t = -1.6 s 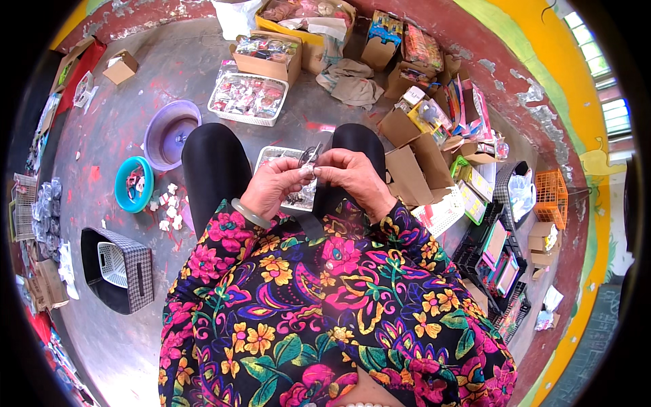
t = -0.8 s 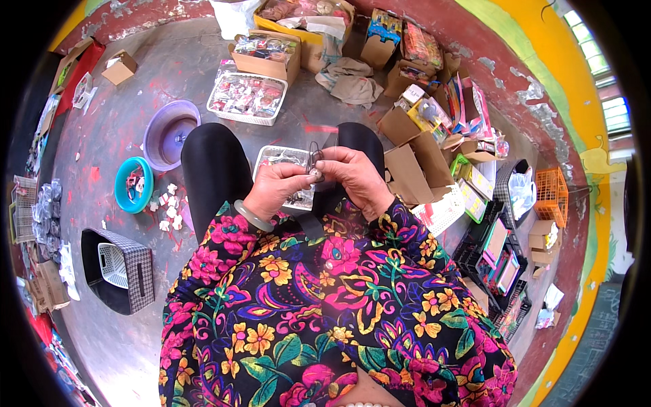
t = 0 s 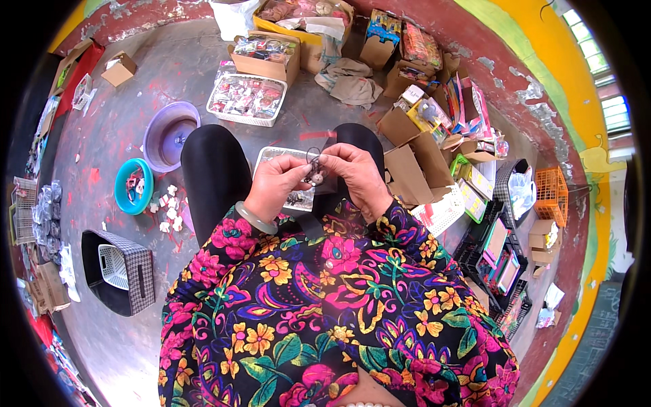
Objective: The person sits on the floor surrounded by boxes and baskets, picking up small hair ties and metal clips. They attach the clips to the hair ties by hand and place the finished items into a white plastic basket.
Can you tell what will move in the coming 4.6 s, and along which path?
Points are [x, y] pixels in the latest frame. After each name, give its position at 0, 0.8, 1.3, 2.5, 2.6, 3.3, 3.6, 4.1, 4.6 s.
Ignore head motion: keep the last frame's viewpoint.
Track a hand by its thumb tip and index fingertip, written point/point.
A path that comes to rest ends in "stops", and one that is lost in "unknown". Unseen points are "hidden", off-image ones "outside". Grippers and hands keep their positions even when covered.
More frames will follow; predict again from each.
left hand: [305, 166]/[310, 165] [300, 154]/[312, 152] [298, 156]/[313, 157] [309, 178]/[314, 173] stops
right hand: [324, 158]/[320, 156] [328, 157]/[324, 159] [340, 149]/[335, 153] [317, 174]/[317, 170] [316, 175]/[316, 170] [320, 177]/[318, 174] [321, 176]/[319, 172] [319, 170]/[318, 167] [317, 170]/[318, 167]

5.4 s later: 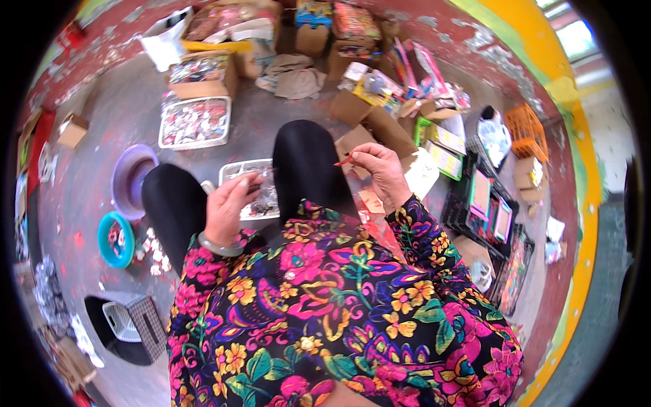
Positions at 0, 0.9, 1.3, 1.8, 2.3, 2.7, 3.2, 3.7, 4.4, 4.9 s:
black hair tie with charm: hidden hidden hidden hidden hidden hidden hidden [254, 187] [264, 195] [265, 196]
small clear plastic bag: [254, 188] hidden hidden hidden hidden hidden [260, 185] [260, 188] [270, 194] [271, 196]
right hand: [358, 156]/[354, 154] [427, 227]/[428, 226] [437, 222]/[428, 225] [436, 228]/[440, 226] [437, 228]/[429, 231] [432, 233]/[427, 236] [405, 156]/[398, 157] [273, 176]/[269, 173] [279, 177]/[271, 171] [282, 178]/[274, 177]

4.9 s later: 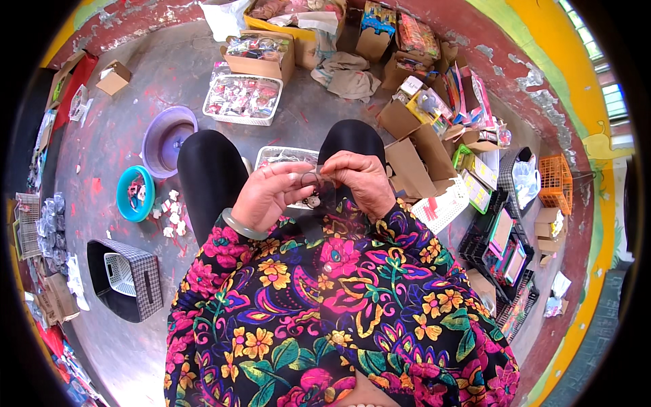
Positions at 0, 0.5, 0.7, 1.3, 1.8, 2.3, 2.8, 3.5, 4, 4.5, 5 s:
black hair tie with charm: [310, 186] [308, 186] [306, 180] [311, 183] [303, 180] [305, 182] [313, 172] [324, 159] hidden hidden hidden
small clear plastic bag: [316, 188] [315, 189] [313, 185] [316, 188] [312, 181] [318, 181] [325, 180] [329, 163] hidden hidden hidden
left hand: [292, 172]/[308, 165] [297, 169]/[308, 169] [295, 168]/[305, 167] [304, 174]/[314, 172] [290, 165]/[303, 164] [296, 167]/[302, 149] [316, 179]/[322, 171] [311, 147]/[314, 143] [300, 162]/[302, 158] [275, 182]/[273, 181] [272, 109]/[281, 113]
right hand: [331, 173]/[324, 170] [330, 174]/[322, 173] [332, 168]/[323, 160] [323, 175]/[323, 176] [346, 164]/[345, 164] [338, 167]/[336, 167] [335, 179]/[337, 173] [358, 151]/[358, 140] [377, 146]/[374, 137] [380, 150]/[376, 141] [483, 197]/[480, 193]

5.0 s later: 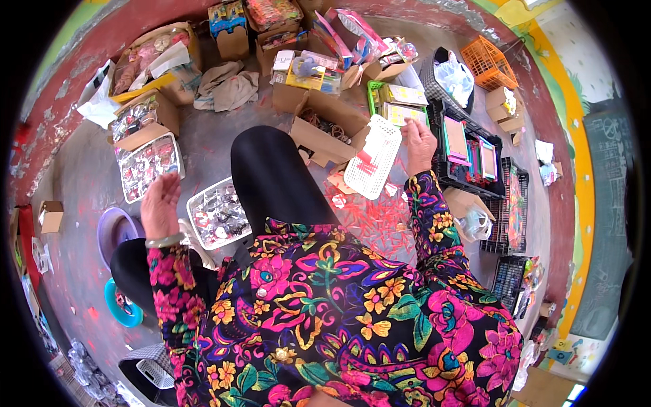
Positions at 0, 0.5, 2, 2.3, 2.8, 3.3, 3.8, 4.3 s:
clear plastic bag with red strip: hidden hidden [362, 158] [361, 158] [382, 139] [340, 124] [221, 192] [222, 220]
left hand: [157, 180]/[167, 177] [184, 213]/[194, 213] [186, 214]/[194, 214] [186, 213]/[195, 214] [185, 214]/[194, 214] [196, 216]/[201, 213] [219, 238]/[208, 210] [228, 228]/[224, 210]
right hand: [406, 125]/[401, 122] [362, 158]/[367, 153] [366, 158]/[365, 157] [364, 156]/[364, 159] [387, 149]/[385, 149] [339, 137]/[336, 130] [238, 219]/[238, 216] [224, 219]/[215, 217]

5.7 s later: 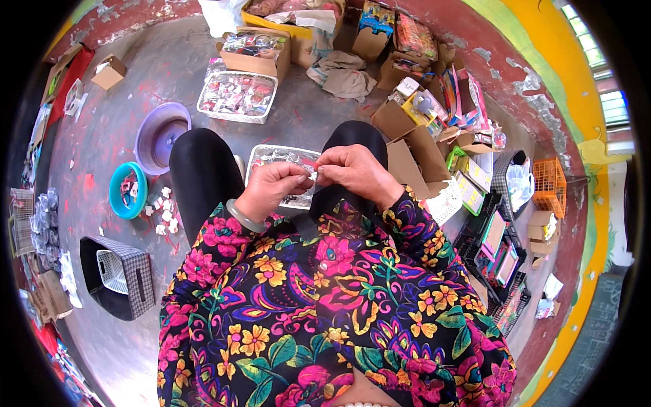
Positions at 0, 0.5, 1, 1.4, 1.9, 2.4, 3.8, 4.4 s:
clear plastic bag with red strip: [310, 173] [312, 172] [311, 175] [305, 176] [299, 175] [300, 172] [290, 171] [293, 172]
brown hair tie with charm: hidden hidden hidden hidden hidden hidden [410, 157] [443, 148]
left hand: [300, 175]/[308, 175] [299, 176]/[309, 171] [302, 179]/[311, 171] [305, 178]/[306, 173] [292, 177]/[300, 168] [288, 176]/[297, 167] [284, 168]/[290, 165] [287, 167]/[292, 165]
right hand: [323, 169]/[319, 171] [319, 177]/[320, 171] [317, 178]/[323, 173] [312, 176]/[316, 172] [304, 174]/[305, 170] [314, 174]/[319, 169] [413, 161]/[416, 162] [442, 152]/[441, 150]

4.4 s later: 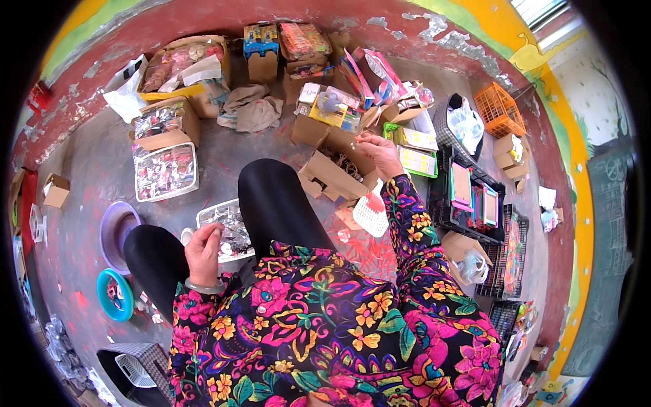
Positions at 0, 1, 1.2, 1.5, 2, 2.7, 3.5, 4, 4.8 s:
brown hair tie with charm: [359, 139] [225, 220] [226, 219] [227, 221] [232, 224] [242, 226] [223, 228] stops
left hand: [217, 231]/[221, 226] [226, 226]/[234, 225] [227, 226]/[234, 223] [229, 227]/[236, 224] [222, 226]/[236, 223] [230, 230]/[240, 225] [208, 224]/[225, 216] [211, 224]/[228, 219] [204, 223]/[221, 215]
right hand: [359, 143]/[357, 142] [233, 221]/[229, 217] [235, 221]/[232, 217] [235, 224]/[232, 220] [231, 232]/[221, 217] [233, 220]/[229, 216] [229, 225]/[218, 214] [225, 222]/[222, 219] [230, 224]/[215, 218]

